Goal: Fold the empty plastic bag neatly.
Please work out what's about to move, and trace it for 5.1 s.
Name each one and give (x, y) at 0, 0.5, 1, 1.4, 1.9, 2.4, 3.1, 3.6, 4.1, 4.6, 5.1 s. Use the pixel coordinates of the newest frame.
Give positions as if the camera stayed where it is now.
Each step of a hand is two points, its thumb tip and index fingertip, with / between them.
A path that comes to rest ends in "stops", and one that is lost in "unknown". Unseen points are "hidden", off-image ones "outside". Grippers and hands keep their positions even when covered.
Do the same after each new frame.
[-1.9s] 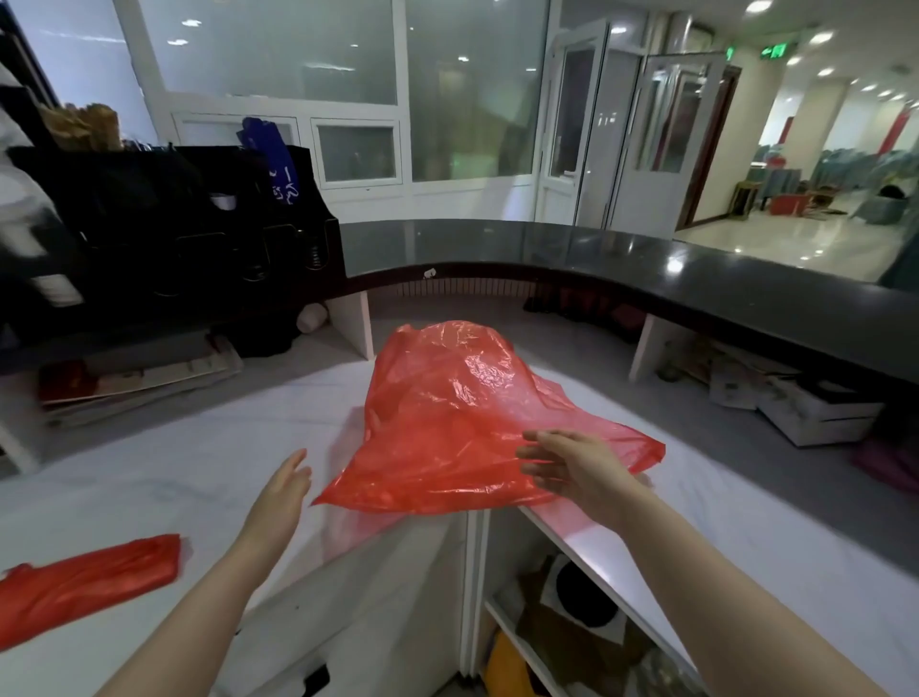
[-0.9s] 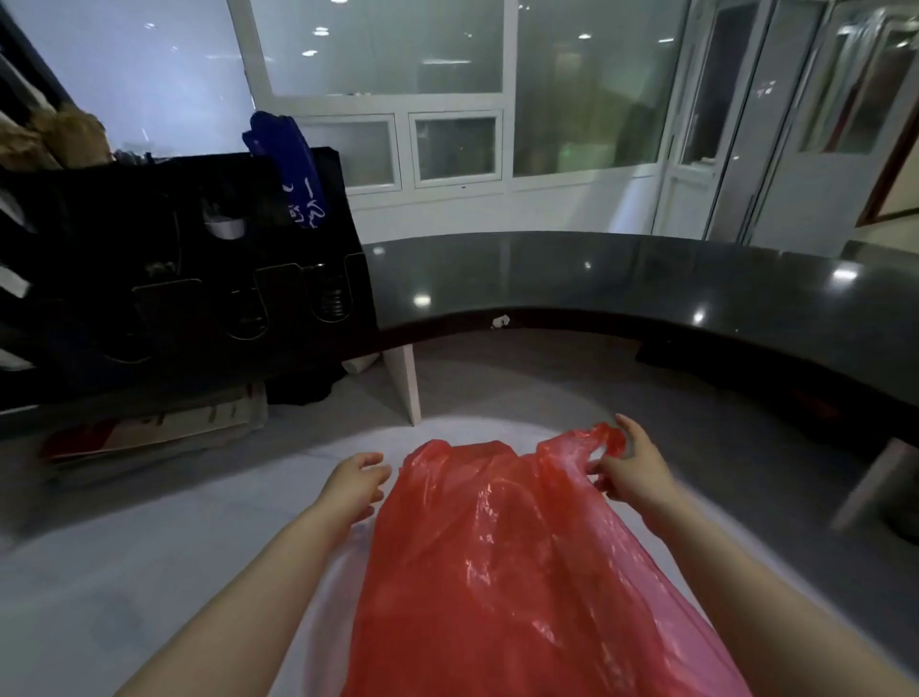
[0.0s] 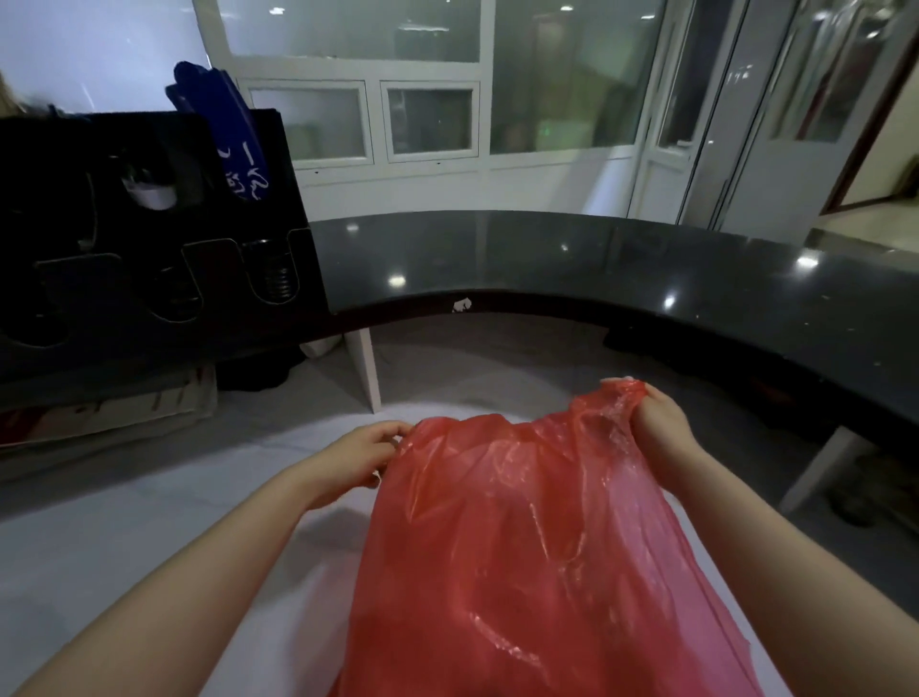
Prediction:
red plastic bag: (524, 568) (520, 489) (410, 449) (250, 448) (296, 613) (325, 608) (245, 580) (284, 613) (340, 604) (363, 640) (334, 671)
left hand: (405, 458)/(427, 449) (326, 409)/(322, 410) (148, 296)/(171, 301) outside (7, 626)/(33, 601) outside outside outside outside/(136, 671) outside/(171, 688) outside/(233, 632)
right hand: (610, 396)/(600, 381) (711, 309)/(698, 266) (709, 216)/(720, 185) (756, 238)/(787, 169) (732, 563)/(695, 488) outside/(232, 664) (458, 650)/(445, 614) (508, 696)/(525, 624) outside outside outside/(652, 667)

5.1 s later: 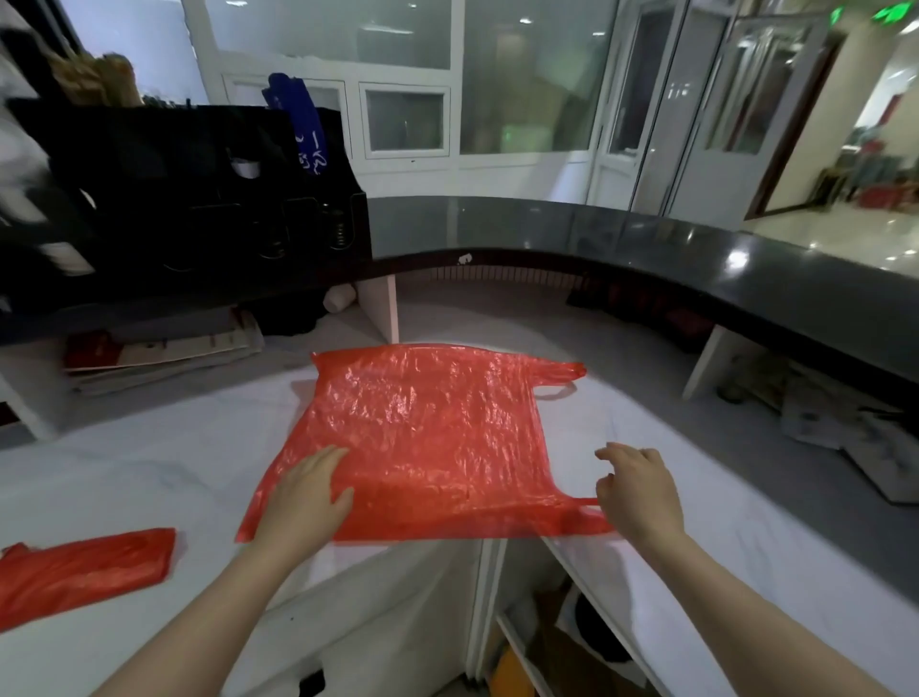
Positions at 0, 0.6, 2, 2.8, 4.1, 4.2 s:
red plastic bag: (419, 443) (425, 431) (431, 416) (442, 396) (407, 447) (397, 451)
left hand: (349, 484)/(345, 440) (315, 352)/(323, 348) (312, 324)/(311, 332) (345, 295)/(346, 309) (276, 355)/(294, 378) (266, 364)/(286, 378)
right hand: (618, 479)/(600, 450) (562, 374)/(576, 352) (583, 366)/(582, 359) (487, 333)/(490, 322) (414, 391)/(405, 371) (405, 394)/(403, 375)

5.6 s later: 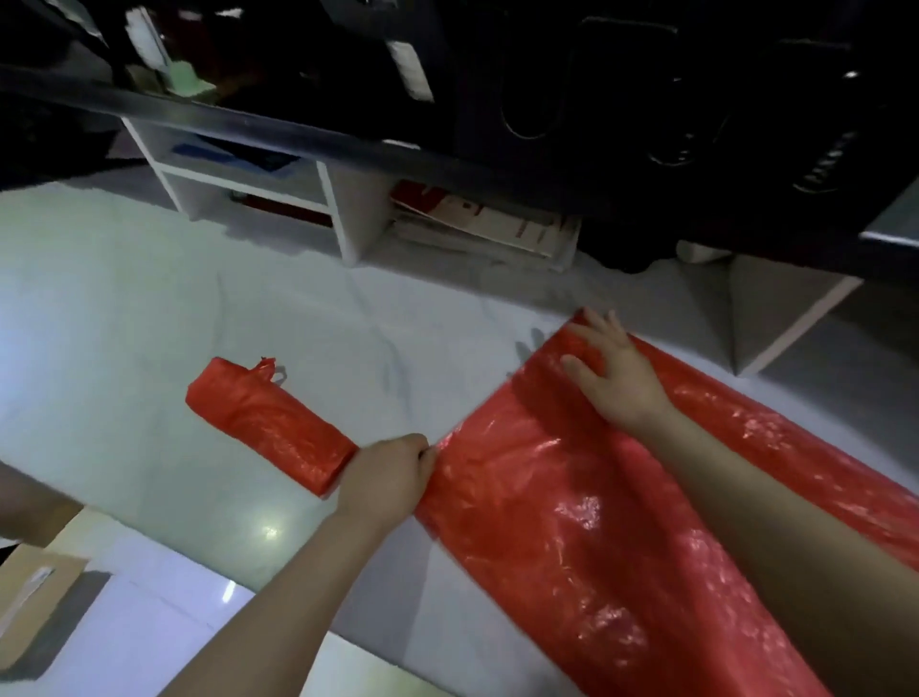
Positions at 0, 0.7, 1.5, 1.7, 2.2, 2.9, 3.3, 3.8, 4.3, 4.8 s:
red plastic bag: (646, 539) (601, 574) (610, 581) (628, 613) (619, 651) outside (627, 664) (576, 608) (540, 595) (565, 616)
left hand: (437, 440)/(418, 465) (415, 512)/(426, 450) (442, 604)/(461, 498) (444, 632)/(461, 506) outside/(417, 543) (402, 503)/(398, 525) (369, 422)/(376, 415) (336, 438)/(338, 462) (279, 411)/(312, 420) (334, 525)/(332, 528)
right hand: (562, 360)/(567, 325) (425, 644)/(488, 564) outside outside outside outside outside outside outside outside

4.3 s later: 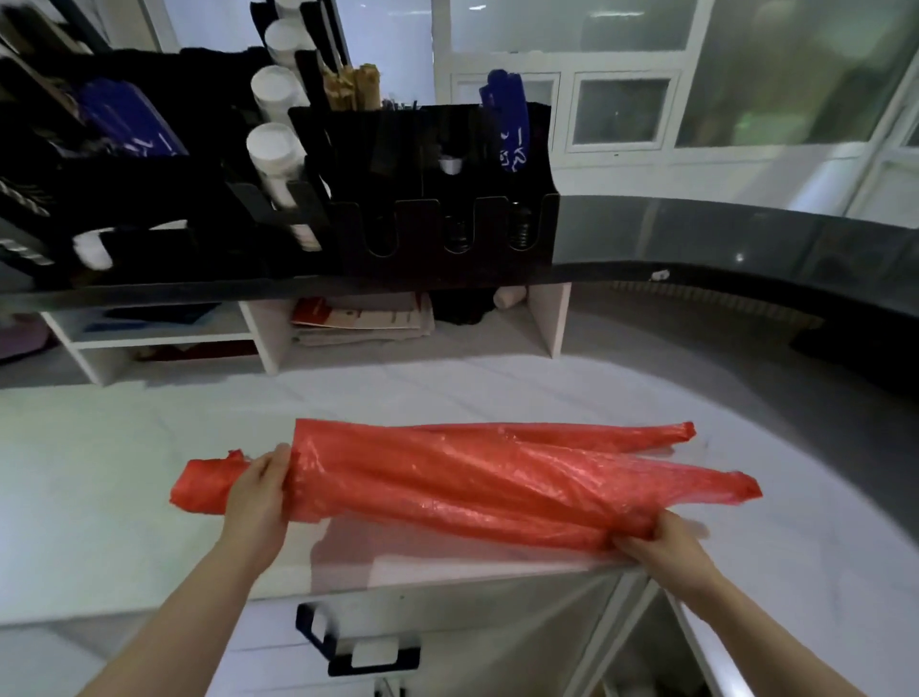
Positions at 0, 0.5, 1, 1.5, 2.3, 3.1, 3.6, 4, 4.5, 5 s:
red plastic bag: (481, 481) (499, 491) (527, 507) (518, 505) (524, 507) (510, 505) (506, 498) (515, 498) (530, 478) (534, 479)
left hand: (283, 446)/(303, 453) (339, 522)/(339, 522) (367, 513)/(364, 534) (358, 509)/(354, 508) (369, 510)/(368, 488) (432, 488)/(415, 452) (434, 483)/(413, 449) (433, 483)/(413, 447) (454, 473)/(426, 445) (459, 474)/(434, 443)
right hand: (616, 541)/(615, 515) (631, 541)/(634, 534) (667, 541)/(672, 544) (666, 527)/(667, 548) (676, 518)/(671, 554) (686, 513)/(689, 517) (562, 488)/(566, 455) (589, 457)/(599, 431) (552, 440)/(561, 403) (581, 458)/(588, 428)

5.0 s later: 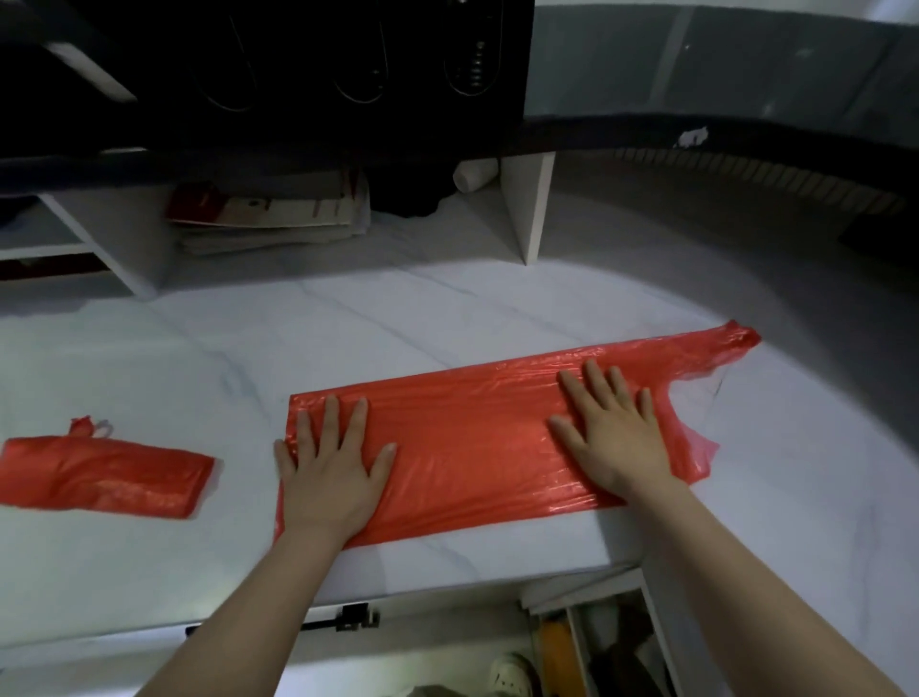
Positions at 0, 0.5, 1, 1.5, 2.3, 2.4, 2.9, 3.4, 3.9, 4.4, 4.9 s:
red plastic bag: (488, 441) (479, 447) (529, 450) (538, 467) (567, 440) (583, 436) (615, 437) (619, 423) (613, 414) (608, 417) (615, 425)
left hand: (388, 439)/(358, 395) (339, 416)/(343, 387) (420, 492)/(422, 475) (445, 647)/(484, 530) (459, 579)/(490, 551) (468, 579)/(503, 547) (530, 550)/(556, 495) (523, 523)/(534, 535) (521, 496)/(507, 516) (514, 499)/(502, 487) (559, 550)/(543, 479)
right hand: (551, 414)/(564, 367) (487, 476)/(498, 467) (529, 603)/(540, 547) (548, 656)/(579, 574) (626, 602)/(618, 527) (652, 598)/(647, 524) (721, 598)/(698, 536) (706, 567)/(689, 544) (694, 529)/(702, 565) (693, 533)/(702, 562) (646, 589)/(664, 498)

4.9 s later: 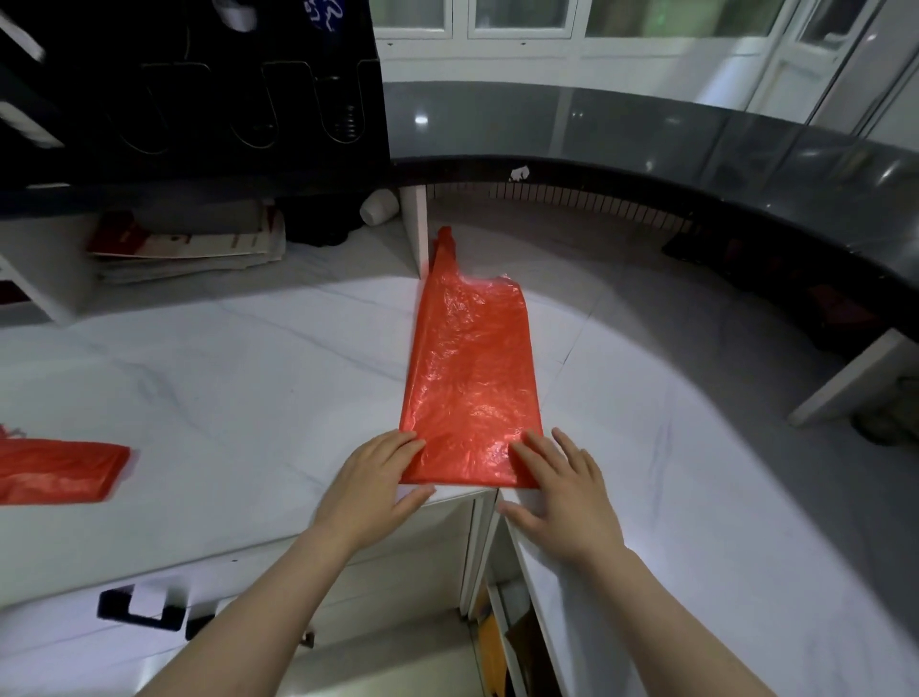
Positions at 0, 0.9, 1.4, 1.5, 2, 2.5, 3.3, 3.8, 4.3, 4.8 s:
red plastic bag: (472, 381) (482, 381) (480, 386) (479, 388) (483, 393) (480, 396) (472, 407) (455, 418) (446, 429) (443, 426)
left hand: (435, 483)/(425, 434) (404, 472)/(410, 461) (402, 449)/(399, 468) (402, 451)/(394, 474) (406, 447)/(397, 451) (451, 505)/(448, 435) (410, 459)/(396, 431) (428, 496)/(430, 436) (365, 495)/(384, 478) (373, 462)/(376, 415)
right hand: (498, 499)/(514, 434) (515, 474)/(516, 467) (541, 457)/(548, 474) (541, 458)/(551, 477) (545, 465)/(547, 478) (499, 493)/(524, 433) (534, 459)/(547, 478) (473, 507)/(495, 445) (501, 504)/(511, 494) (498, 482)/(527, 445)

